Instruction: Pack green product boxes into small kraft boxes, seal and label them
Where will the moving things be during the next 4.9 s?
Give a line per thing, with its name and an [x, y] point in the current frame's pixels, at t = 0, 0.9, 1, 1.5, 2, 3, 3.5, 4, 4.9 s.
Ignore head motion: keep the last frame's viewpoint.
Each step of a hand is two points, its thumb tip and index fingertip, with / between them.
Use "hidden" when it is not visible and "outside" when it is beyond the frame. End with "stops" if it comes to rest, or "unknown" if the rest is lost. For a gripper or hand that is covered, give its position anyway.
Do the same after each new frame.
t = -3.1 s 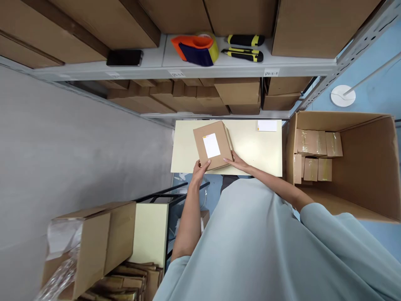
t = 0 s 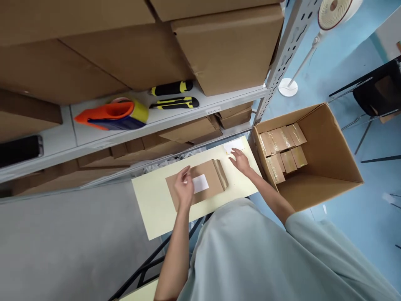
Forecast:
white shipping label with yellow corner: [234, 146] [234, 146] [234, 146] [235, 146] [231, 145] [248, 142] [248, 155] [191, 211] [142, 225]
left hand: [189, 173]/[190, 168] [226, 160]/[227, 157] [226, 159]/[227, 155] [226, 155]/[224, 149] [224, 152]/[222, 146] [241, 152]/[241, 144] [241, 151]/[244, 153] unknown
right hand: [230, 158]/[229, 153] [230, 154]/[226, 155] [230, 152]/[227, 152] [229, 153]/[226, 153] [231, 147]/[229, 146] [256, 141]/[254, 143] [250, 162]/[247, 162] [199, 208]/[194, 202] [150, 226]/[170, 221]

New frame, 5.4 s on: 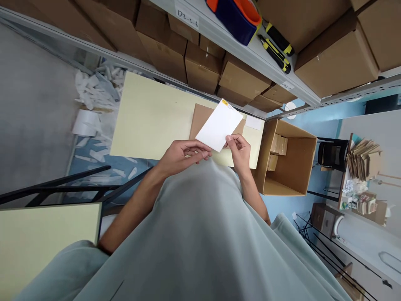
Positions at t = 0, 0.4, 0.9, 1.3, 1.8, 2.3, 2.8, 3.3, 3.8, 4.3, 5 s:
white shipping label with yellow corner: [219, 125] [231, 127] [238, 129] [242, 130] [238, 133] [224, 138] [202, 136] [214, 143] [215, 134] [214, 129] [232, 133]
left hand: [212, 154]/[210, 153] [228, 154]/[222, 153] [232, 153]/[226, 154] [237, 153]/[228, 154] [239, 151]/[230, 153] [226, 150]/[224, 153] [157, 137]/[158, 136] unknown
right hand: [226, 135]/[226, 142] [232, 140]/[232, 145] [239, 141]/[238, 145] [243, 141]/[241, 146] [240, 142]/[239, 148] [228, 146]/[227, 150] [218, 142]/[219, 146] [221, 148]/[220, 153] [222, 138]/[221, 144] [207, 145]/[205, 149] [236, 139]/[232, 145]

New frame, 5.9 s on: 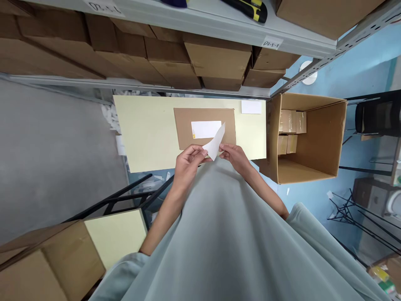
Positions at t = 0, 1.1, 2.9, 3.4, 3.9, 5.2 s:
white shipping label with yellow corner: [215, 142] [200, 157] [206, 129] stops
left hand: [208, 151]/[203, 153] [188, 155]/[189, 153] [204, 134]/[203, 141] [204, 134]/[202, 138] [205, 135]/[205, 139] [209, 136]/[207, 120]
right hand: [218, 143]/[220, 149] [211, 161]/[210, 163] [205, 117]/[208, 121] [205, 119]/[208, 121] [206, 118]/[207, 122] [216, 131]/[217, 118]

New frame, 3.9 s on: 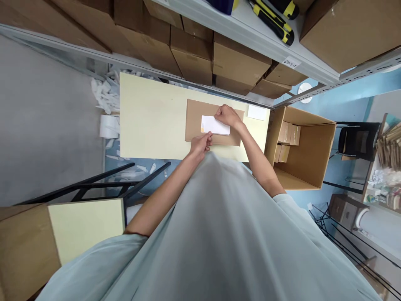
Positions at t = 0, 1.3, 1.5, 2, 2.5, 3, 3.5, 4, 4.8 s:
small sealed kraft box: [214, 124] [214, 124] [214, 124] [214, 124] [214, 124] [214, 124] [214, 124] [213, 127] [231, 152]
left hand: [214, 131]/[213, 135] [218, 132]/[218, 118] [207, 128]/[205, 114] [203, 130]/[203, 115] [212, 131]/[209, 116] [215, 135]/[210, 121] [202, 130]/[196, 118] [196, 139]/[185, 133] [214, 145]/[211, 141]
right hand: [217, 116]/[218, 119] [224, 130]/[227, 118] [231, 130]/[233, 118] [228, 133]/[229, 121] [222, 131]/[226, 118] [221, 131]/[225, 118] [228, 132]/[228, 121] [228, 148]/[235, 135] [256, 165]/[258, 157]

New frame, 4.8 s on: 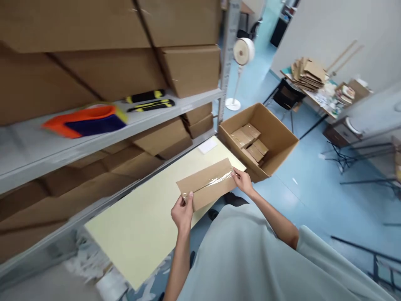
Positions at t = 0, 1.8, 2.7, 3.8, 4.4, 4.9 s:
small sealed kraft box: [207, 184] [259, 150] [255, 146] hidden hidden hidden
left hand: [191, 192]/[189, 193] [250, 149]/[249, 142] [254, 151]/[252, 149] [265, 225]/[258, 213] outside outside
right hand: [231, 173]/[228, 167] [262, 151]/[268, 156] [259, 149]/[260, 152] [273, 200]/[261, 199] outside outside

